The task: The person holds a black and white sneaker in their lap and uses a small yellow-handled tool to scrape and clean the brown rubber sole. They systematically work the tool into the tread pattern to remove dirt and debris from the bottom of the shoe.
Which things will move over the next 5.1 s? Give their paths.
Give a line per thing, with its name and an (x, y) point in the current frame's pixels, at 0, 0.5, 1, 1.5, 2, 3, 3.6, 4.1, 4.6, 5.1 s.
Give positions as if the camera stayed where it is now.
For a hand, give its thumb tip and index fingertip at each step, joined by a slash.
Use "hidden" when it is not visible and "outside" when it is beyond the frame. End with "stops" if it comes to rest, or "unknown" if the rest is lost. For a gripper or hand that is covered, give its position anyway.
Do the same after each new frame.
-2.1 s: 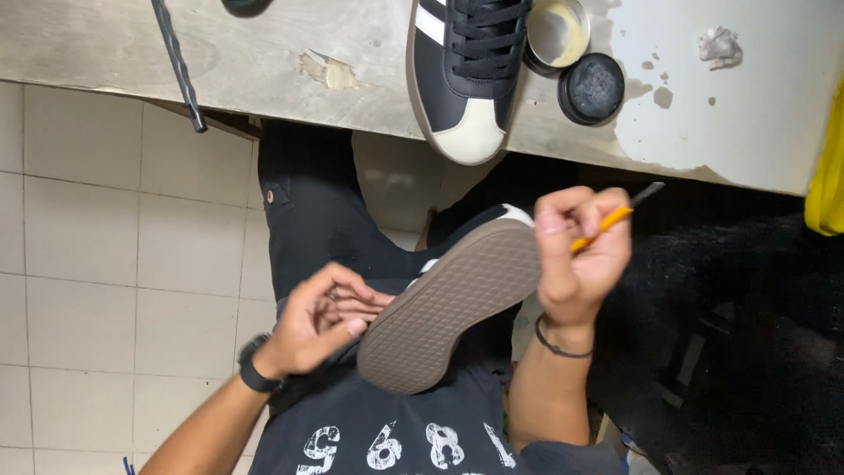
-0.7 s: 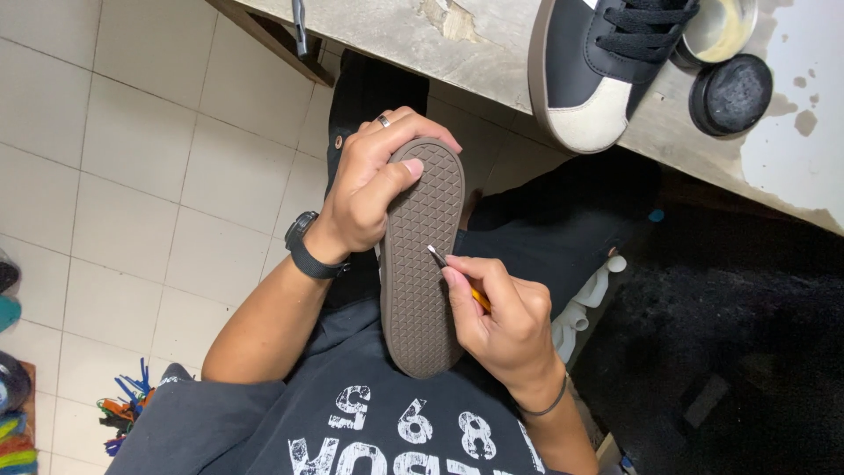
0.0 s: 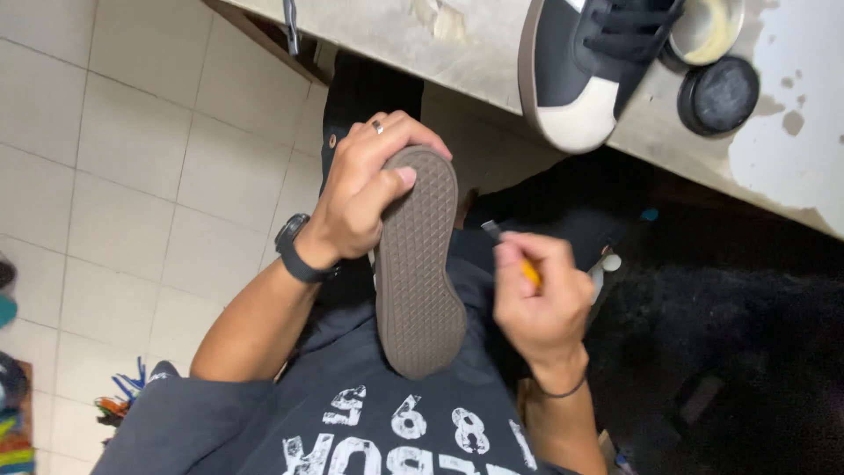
black and white sneaker with brown sole: (414, 261) (423, 264) (424, 268) (421, 272) (430, 280) (428, 283) (413, 266) (414, 265) (430, 266) (433, 277)
small yellow-handled scraper tool: (522, 264) (471, 283) (475, 284) (449, 264) (444, 252) (512, 261) (470, 297) (460, 307) (468, 298) (506, 300)
left hand: (411, 176)/(447, 160) (419, 180)/(456, 163) (413, 187)/(455, 168) (418, 183)/(468, 176) (440, 177)/(490, 187) (421, 182)/(461, 185) (374, 168)/(435, 166) (383, 168)/(438, 168) (407, 175)/(449, 168) (404, 181)/(460, 173)
right hand: (512, 243)/(509, 240) (452, 270)/(448, 268) (459, 271)/(454, 266) (462, 265)/(455, 270) (450, 252)/(446, 256) (498, 240)/(502, 240) (455, 281)/(460, 272) (442, 279)/(448, 297) (453, 259)/(461, 285) (498, 263)/(490, 259)

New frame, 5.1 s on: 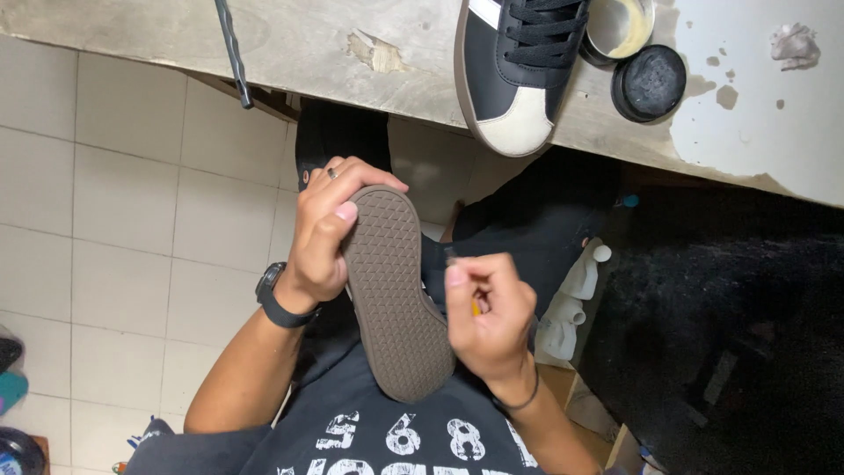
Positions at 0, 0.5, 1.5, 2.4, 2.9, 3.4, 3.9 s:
small yellow-handled scraper tool: (473, 303) (428, 278) (435, 276) (437, 268) (435, 251) (462, 275) (461, 268)
left hand: (348, 206)/(405, 190) (340, 210)/(398, 193) (354, 210)/(400, 202) (362, 216)/(414, 196) (369, 215)/(416, 200) (365, 215)/(419, 200) (360, 218)/(414, 204)
right hand: (460, 269)/(453, 266) (437, 286)/(427, 285) (444, 278)/(445, 284) (444, 271)/(442, 274) (447, 256)/(443, 265) (447, 264)/(446, 260) (445, 255)/(441, 257)

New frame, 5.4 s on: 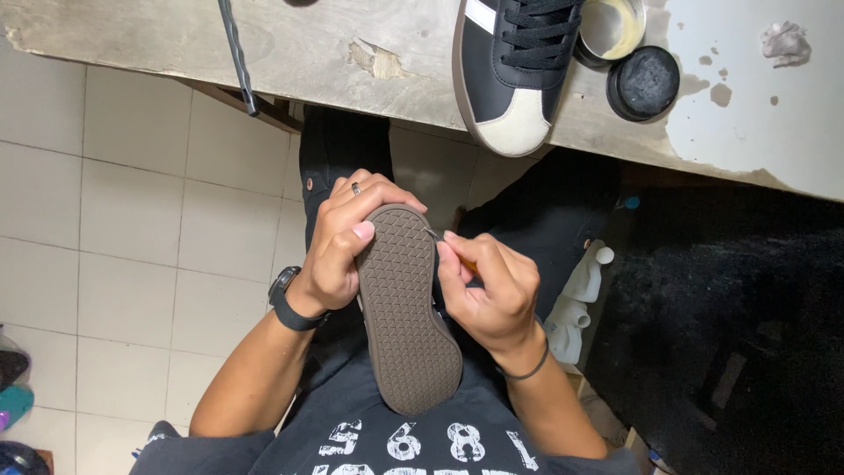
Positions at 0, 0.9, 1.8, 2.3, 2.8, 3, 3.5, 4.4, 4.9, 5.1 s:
black and white sneaker with brown sole: (402, 306) (402, 307) (408, 332) (375, 304) (372, 287) (379, 284) (379, 282) (387, 267) (342, 286) (333, 304)
small yellow-handled scraper tool: (438, 239) (462, 265) (404, 235) (381, 295) (402, 324) (363, 297) (376, 300) (376, 271) (408, 316) (442, 341)
left hand: (368, 228)/(423, 211) (361, 229)/(421, 210) (350, 235)/(441, 241) (257, 228)/(399, 201) (283, 233)/(395, 198) (292, 232)/(403, 200) (292, 230)/(400, 200) (318, 225)/(400, 200) (212, 226)/(361, 193) (163, 279)/(366, 209)
right hand: (448, 242)/(446, 243) (448, 243)/(447, 247) (407, 229)/(414, 243) (389, 300)/(381, 294) (386, 312)/(393, 313) (373, 309)/(378, 313) (386, 307)/(391, 315) (381, 282)/(382, 297) (390, 307)/(399, 299) (424, 336)/(435, 322)

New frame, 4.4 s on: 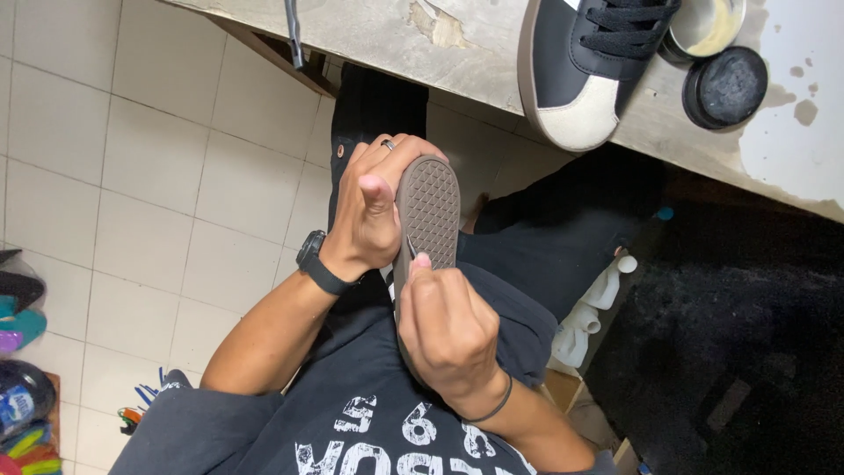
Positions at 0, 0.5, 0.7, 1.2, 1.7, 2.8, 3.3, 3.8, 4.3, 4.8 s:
black and white sneaker with brown sole: (429, 248) (386, 264) (386, 286) (410, 267) (415, 257) (422, 261) (431, 248) (437, 223) (431, 272) (418, 302)
small yellow-handled scraper tool: (413, 251) (442, 302) (477, 334) (435, 326) (436, 319) (400, 275) (406, 257) (415, 233) (501, 266) (526, 343)
left hand: (369, 195)/(445, 178) (263, 182)/(411, 165) (215, 237)/(424, 184) (274, 239)/(442, 193) (304, 223)/(424, 186) (321, 254)/(425, 190) (348, 257)/(433, 198) (369, 243)/(439, 203) (308, 229)/(428, 191) (245, 327)/(463, 239)
right hand: (417, 262)/(416, 279) (423, 290)/(434, 282) (457, 325)/(471, 313) (432, 323)/(437, 320) (418, 298)/(427, 307) (409, 286)/(410, 296) (411, 271)/(415, 287) (420, 247)/(423, 266) (488, 240)/(486, 228) (515, 334)/(512, 319)

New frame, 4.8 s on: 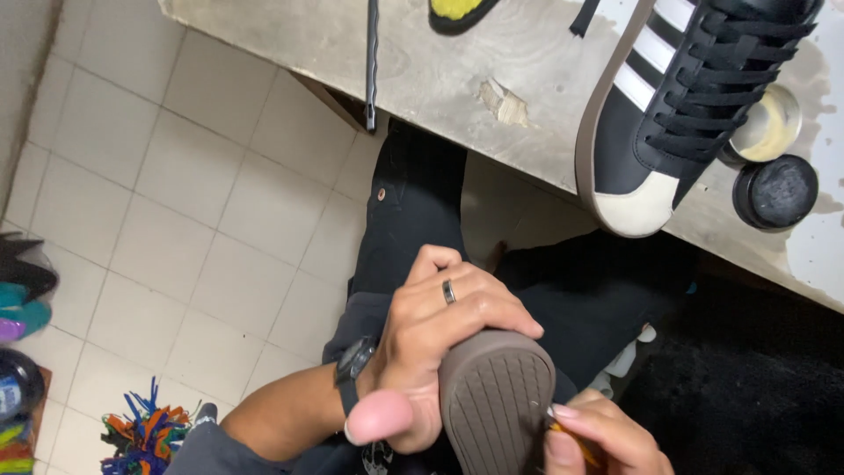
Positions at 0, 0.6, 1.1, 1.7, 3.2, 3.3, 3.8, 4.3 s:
black and white sneaker with brown sole: (498, 413) (450, 337) (460, 340) (474, 313) (469, 309) (468, 313) (462, 340) (472, 366)
small yellow-handled scraper tool: (567, 435) (445, 371) (445, 361) (452, 317) (487, 348) (491, 345) (505, 339) (530, 357)
left hand: (351, 441)/(529, 336) (349, 314)/(458, 269) (359, 338)/(460, 266) (408, 355)/(475, 274) (385, 338)/(477, 282) (386, 344)/(478, 285) (391, 343)/(480, 286) (376, 368)/(477, 297)
right hand: (555, 424)/(552, 406) (453, 377)/(458, 376) (453, 373)/(459, 377) (460, 330)/(461, 337) (467, 332)/(461, 334) (474, 328)/(466, 332) (488, 318)/(482, 326) (512, 342)/(514, 328)

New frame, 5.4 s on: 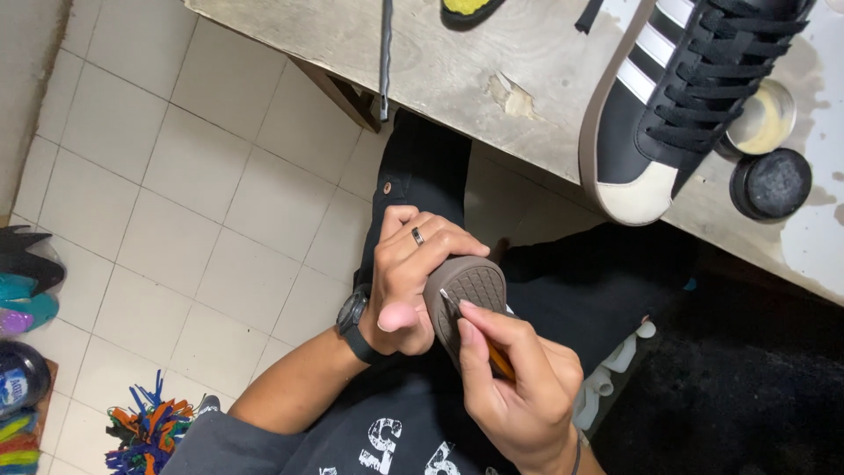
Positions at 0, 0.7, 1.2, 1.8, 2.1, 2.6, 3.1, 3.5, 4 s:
black and white sneaker with brown sole: (467, 293) (485, 299) (473, 295) (488, 363) (492, 391) (472, 321) (478, 312) (490, 294) (485, 293)
small yellow-handled scraper tool: (489, 348) (456, 313) (524, 359) (523, 350) (522, 344) (520, 332) (493, 284) (463, 311) (503, 338)
left hand: (385, 330)/(480, 260) (418, 308)/(485, 254) (373, 236)/(465, 225) (329, 284)/(531, 283) (292, 424)/(537, 337) (380, 323)/(491, 262) (420, 320)/(497, 261) (426, 299)/(492, 254) (418, 289)/(498, 251)
right hand: (467, 323)/(470, 307) (464, 334)/(466, 320) (509, 359)/(505, 344) (602, 409)/(587, 412) (597, 403)/(580, 395) (515, 326)/(512, 297) (506, 299)/(503, 290) (471, 326)/(474, 318) (484, 319)/(485, 307)

